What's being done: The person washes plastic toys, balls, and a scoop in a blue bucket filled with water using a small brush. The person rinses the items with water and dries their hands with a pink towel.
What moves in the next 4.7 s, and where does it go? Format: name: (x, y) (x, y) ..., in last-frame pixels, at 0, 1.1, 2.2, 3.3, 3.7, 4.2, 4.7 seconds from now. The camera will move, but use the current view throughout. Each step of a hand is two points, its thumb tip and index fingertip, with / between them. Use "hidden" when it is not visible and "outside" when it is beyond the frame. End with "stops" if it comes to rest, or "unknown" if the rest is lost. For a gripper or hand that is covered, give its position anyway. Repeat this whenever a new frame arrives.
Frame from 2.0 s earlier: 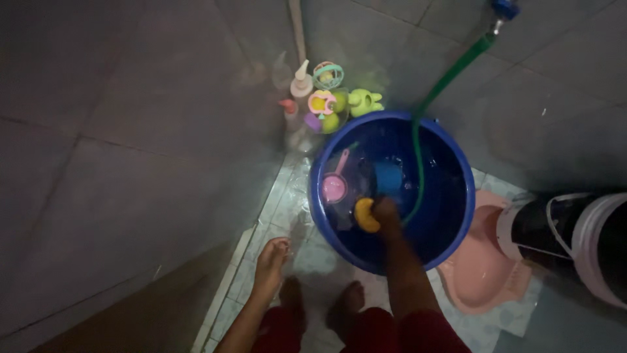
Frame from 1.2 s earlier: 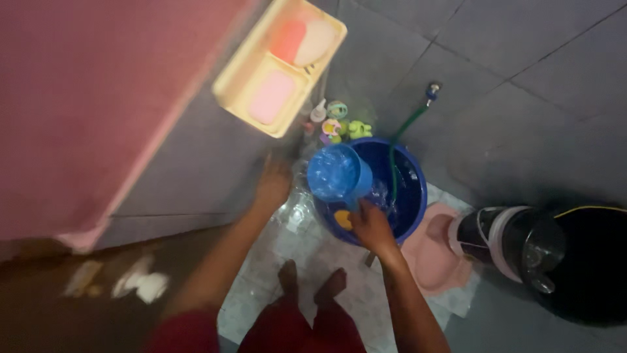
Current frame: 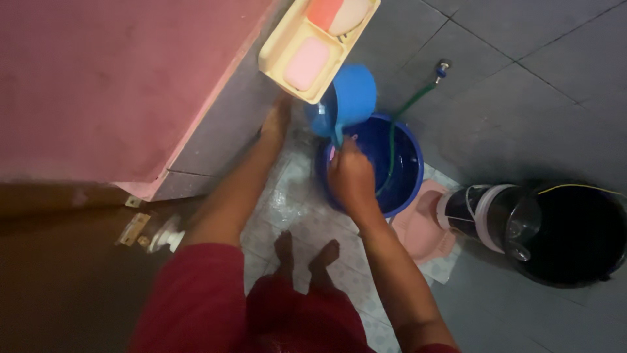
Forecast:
blue plastic water dipper: (343, 99) (359, 113) (359, 186) (321, 155) (319, 151) (295, 161) (388, 239)
left hand: (281, 109)/(289, 93) (295, 130)/(296, 128) (275, 222)/(277, 218) (268, 145)/(270, 140) (266, 144)/(267, 139) (250, 153)/(279, 152) (427, 281)/(418, 236)
right hand: (336, 151)/(340, 143) (360, 170)/(363, 158) (352, 186)/(354, 191) (361, 208)/(358, 207) (332, 209)/(340, 203) (334, 229)/(329, 231) (437, 291)/(425, 279)

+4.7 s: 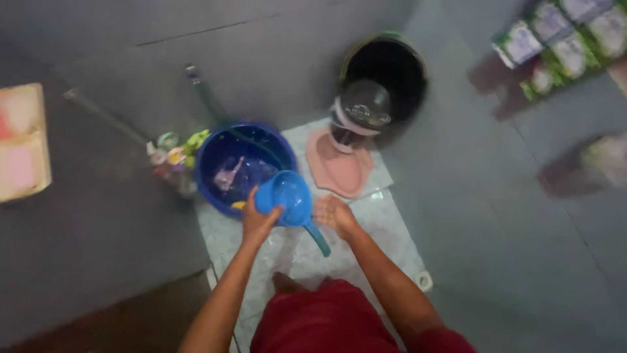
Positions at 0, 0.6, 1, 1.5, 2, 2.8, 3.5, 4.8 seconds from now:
blue plastic water dipper: (284, 199) (606, 117) (578, 93) (310, 153) (273, 123) outside stops
left hand: (284, 205)/(257, 184) (534, 164)/(589, 124) (416, 136)/(381, 116) (275, 164)/(253, 180) (255, 140)/(235, 148) (339, 151)/(348, 159) (410, 221)/(413, 226) outside
right hand: (329, 198)/(319, 199) (542, 136)/(537, 130) (539, 210)/(543, 209) (476, 229)/(489, 231) (417, 214)/(427, 207) (337, 249)/(322, 258) (400, 292)/(400, 292) outside

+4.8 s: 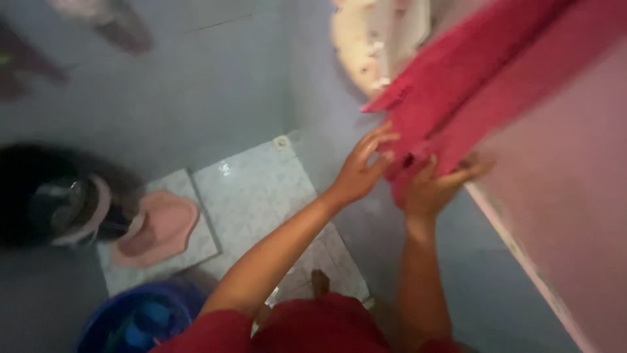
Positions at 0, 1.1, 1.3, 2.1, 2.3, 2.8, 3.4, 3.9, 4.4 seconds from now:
pink towel: (470, 88) (368, 162) (372, 167) (426, 95) (459, 79) (461, 135) (452, 142) stops
left hand: (390, 155)/(392, 138) (363, 241)/(339, 199) (355, 239)/(342, 205) (374, 149)/(374, 131) (416, 170)/(409, 123) (209, 174)/(228, 151) (129, 235)/(160, 194) (123, 234)/(159, 193) (130, 228)/(160, 191)
right hand: (433, 152)/(491, 159) (352, 222)/(344, 202) (349, 223)/(339, 202) (375, 167)/(382, 151) (407, 147)/(435, 133) (372, 165)/(406, 148) (276, 141)/(241, 140) (276, 141)/(239, 137) (275, 139)/(237, 135)

